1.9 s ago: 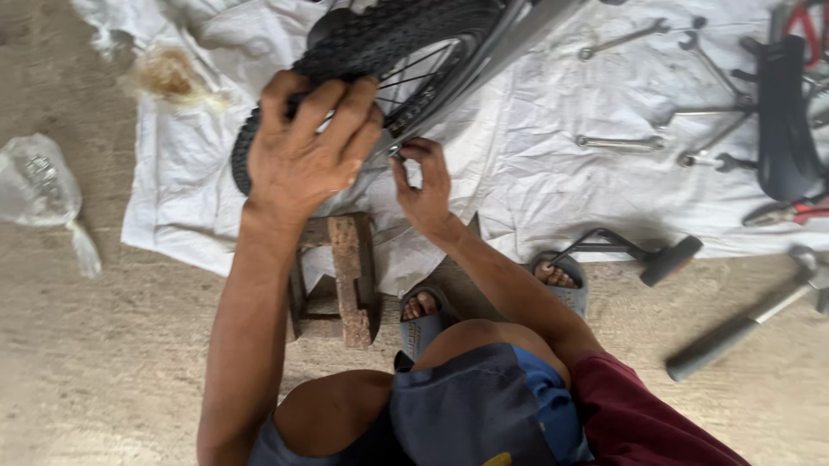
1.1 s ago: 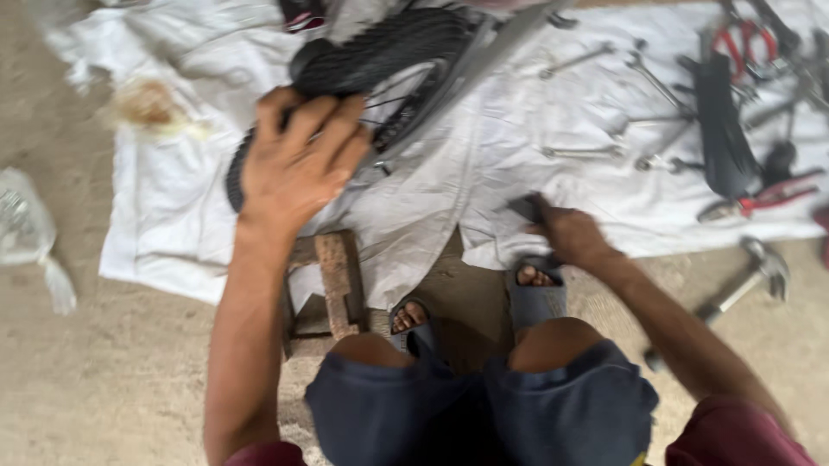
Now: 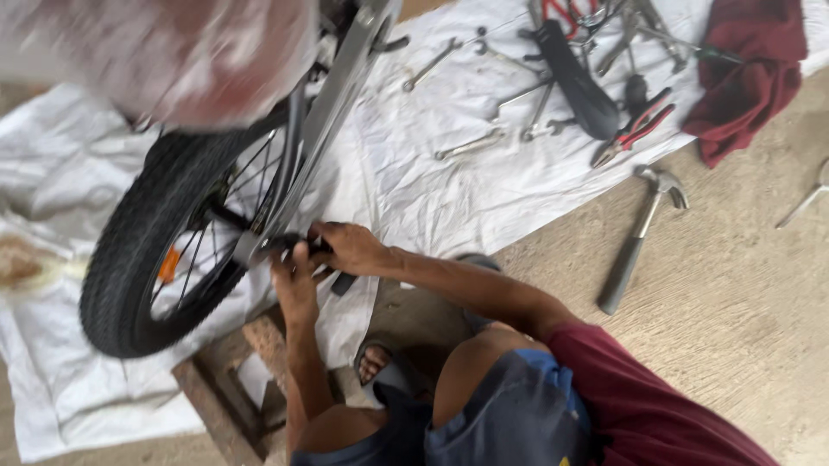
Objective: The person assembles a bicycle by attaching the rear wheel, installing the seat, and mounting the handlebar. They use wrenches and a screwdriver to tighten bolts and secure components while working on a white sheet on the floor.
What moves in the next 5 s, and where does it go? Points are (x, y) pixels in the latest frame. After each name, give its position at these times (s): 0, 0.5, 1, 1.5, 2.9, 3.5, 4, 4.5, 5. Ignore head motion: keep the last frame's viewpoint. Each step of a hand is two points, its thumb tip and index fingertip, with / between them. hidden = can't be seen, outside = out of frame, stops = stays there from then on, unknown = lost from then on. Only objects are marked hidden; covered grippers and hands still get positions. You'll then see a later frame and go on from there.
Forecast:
black training wheel with bracket: (326, 261) (355, 222) (298, 276) (261, 326) (304, 288) (309, 287) (333, 245) (336, 220) (358, 200)
small metal axle nut: hidden hidden hidden (248, 266) (259, 257) (259, 245) (263, 241) hidden hidden
left hand: (302, 245)/(289, 239) (294, 246)/(287, 240) (308, 234)/(284, 221) (307, 235)/(285, 213) (262, 236)/(299, 221) (261, 242)/(282, 215) (298, 245)/(283, 237) (297, 256)/(277, 252) (298, 252)/(282, 240)
right hand: (301, 257)/(308, 228) (481, 22)/outside (396, 100)/(390, 91) (276, 245)/(283, 228) (279, 264)/(279, 253) (269, 246)/(278, 244) (270, 231)/(262, 258) (484, 84)/(470, 71) (521, 99)/(498, 88)

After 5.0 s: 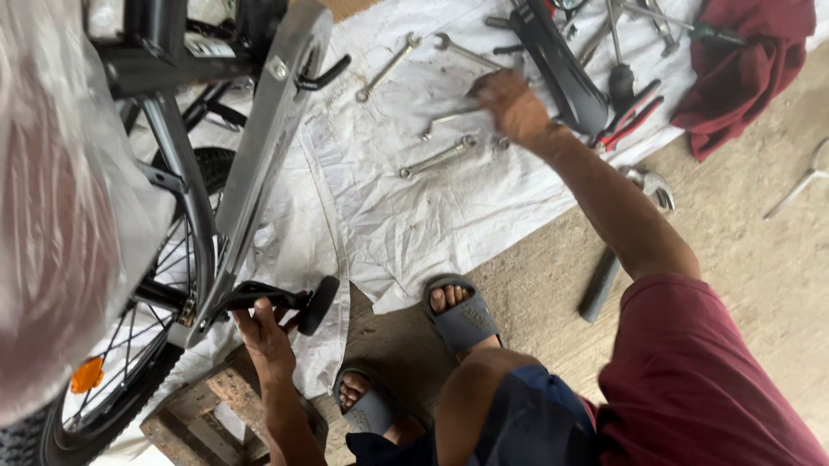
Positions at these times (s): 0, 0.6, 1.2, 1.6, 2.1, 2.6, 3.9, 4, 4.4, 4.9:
silver offset ring wrench: (460, 115) (349, 250) (257, 305) (264, 264) (268, 269) (260, 274) (237, 316) (239, 320) (262, 289) (247, 301)
small metal axle nut: hidden (207, 326) (207, 326) (219, 315) (227, 307) (230, 301) (236, 293) (236, 291) (248, 282) (248, 282)
left hand: (260, 300)/(243, 283) (271, 274)/(259, 264) (277, 274)/(253, 264) (280, 273)/(263, 266) (279, 275)/(262, 268) (278, 276)/(255, 266) (264, 275)/(268, 267) (273, 279)/(258, 266) stops
right hand: (493, 104)/(467, 94) (354, 239)/(326, 248) (236, 295)/(246, 291) (260, 285)/(254, 278) (267, 283)/(259, 277) (265, 286)/(257, 275) (226, 306)/(219, 304) (226, 308)/(224, 306) (280, 296)/(281, 295) (235, 310)/(249, 294)

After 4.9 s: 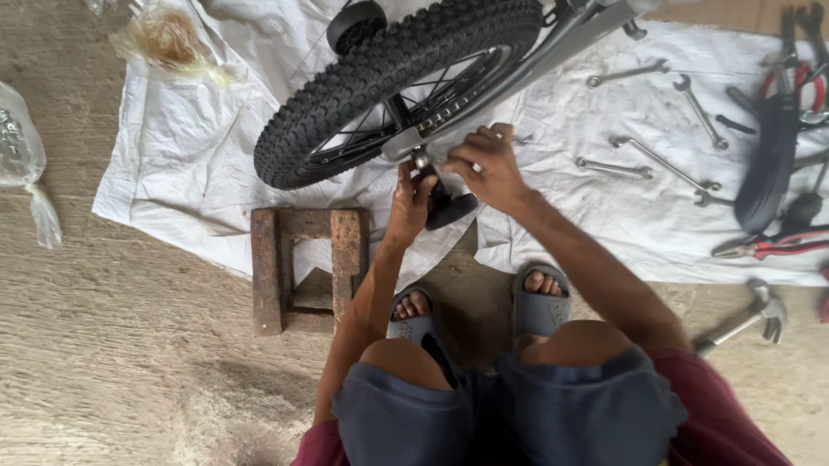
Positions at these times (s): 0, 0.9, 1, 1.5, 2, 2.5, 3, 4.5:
black children's bicycle: (460, 71) (460, 71) (460, 71) (474, 47) (474, 56) (485, 44) (483, 52) outside
left hand: (433, 170)/(426, 159) (430, 167)/(425, 161) (431, 172)/(422, 159) (427, 182)/(420, 180) (432, 175)/(421, 166) (434, 179)/(426, 173) (434, 181)/(418, 162) (435, 166)/(420, 149)
right hand: (428, 165)/(442, 161) (452, 162)/(457, 153) (450, 163)/(458, 156) (462, 182)/(498, 156) (492, 158)/(516, 154) (497, 174)/(504, 174) (479, 172)/(497, 153) (481, 164)/(524, 166)

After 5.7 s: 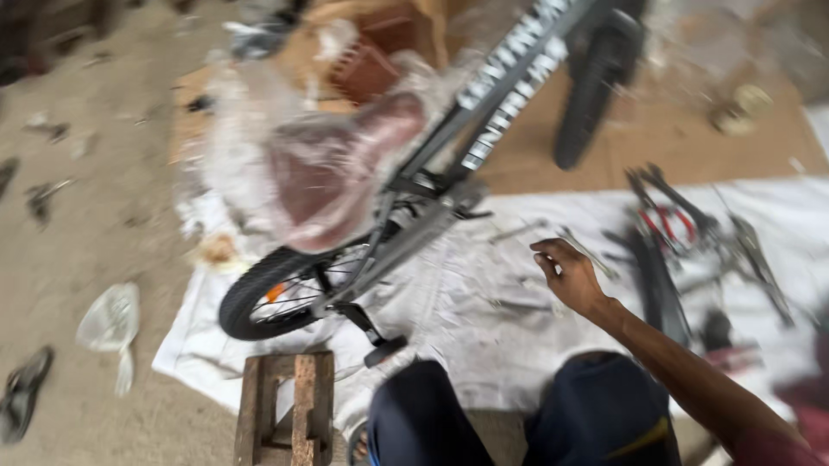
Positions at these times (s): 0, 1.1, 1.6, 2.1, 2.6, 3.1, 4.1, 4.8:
clear plastic saddle cover: (330, 168) (353, 188) (367, 197) (343, 177) (340, 178) (359, 188) (330, 177) (321, 165)
right hand: (539, 254)/(536, 246) (318, 127)/(328, 140) (337, 171)/(334, 174) (325, 187)/(312, 188) (321, 195)/(326, 199) (329, 201)/(321, 199) (313, 202)/(320, 201) (311, 183)/(324, 193)

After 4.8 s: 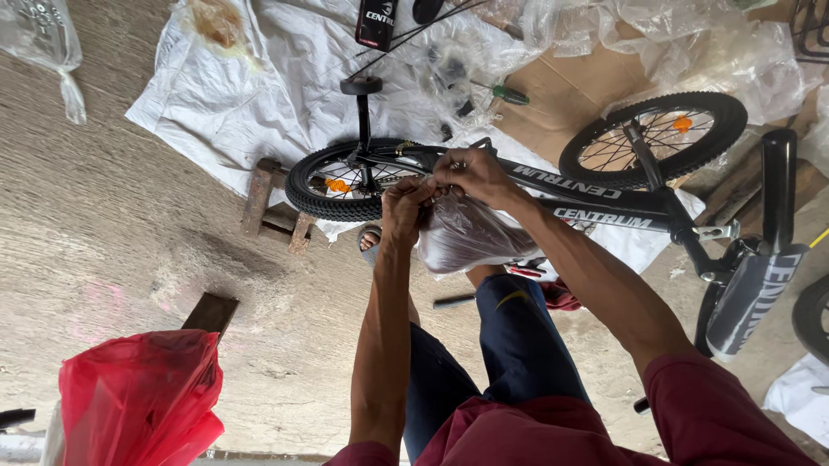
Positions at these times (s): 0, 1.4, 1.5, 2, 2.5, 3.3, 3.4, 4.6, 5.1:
black children's bicycle: (544, 192) (539, 190) (535, 189) (548, 190) (503, 167) (330, 238) (326, 245) (309, 214) (282, 141)
black training wheel with bracket: hidden hidden hidden (394, 234) outside (303, 117) (310, 114) hidden hidden
clear plastic saddle cover: (469, 230) (456, 228) (457, 228) (464, 214) (386, 93) (258, 39) stops
left hand: (435, 175)/(433, 178) (409, 197)/(418, 200) (408, 217)/(420, 216) (428, 214)/(427, 213) (338, 24)/(338, 27) (261, 357)/(235, 333) (257, 345)/(230, 328) (307, 227)/(282, 226) unknown
right hand: (431, 169)/(432, 174) (501, 234)/(501, 218) (569, 288)/(564, 275) (671, 314)/(712, 293) (600, 321)/(641, 300) (307, 375)/(365, 313) (299, 369)/(345, 312) (356, 214)/(351, 230) (465, 214)/(469, 200)

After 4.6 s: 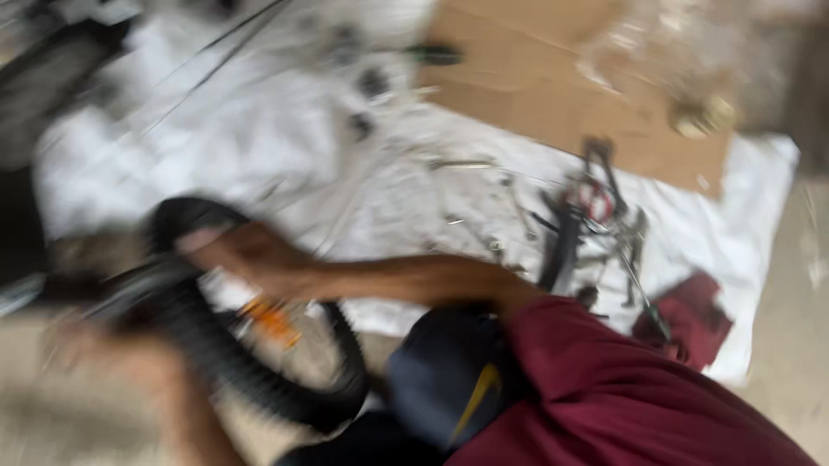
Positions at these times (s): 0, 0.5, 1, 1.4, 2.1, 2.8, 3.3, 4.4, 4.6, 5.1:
black children's bicycle: (129, 278) (40, 137) stops
black brake caliper: hidden hidden hidden (430, 197) (307, 220) (332, 243) (335, 187) (288, 176) (284, 175) (284, 196)
right hand: (175, 228)/(194, 279) (436, 250)/(434, 226) (628, 206)/(632, 193) (466, 187)/(460, 166) (354, 213)/(326, 192) (371, 246)/(342, 218) (373, 177)/(344, 168) outside outside outside

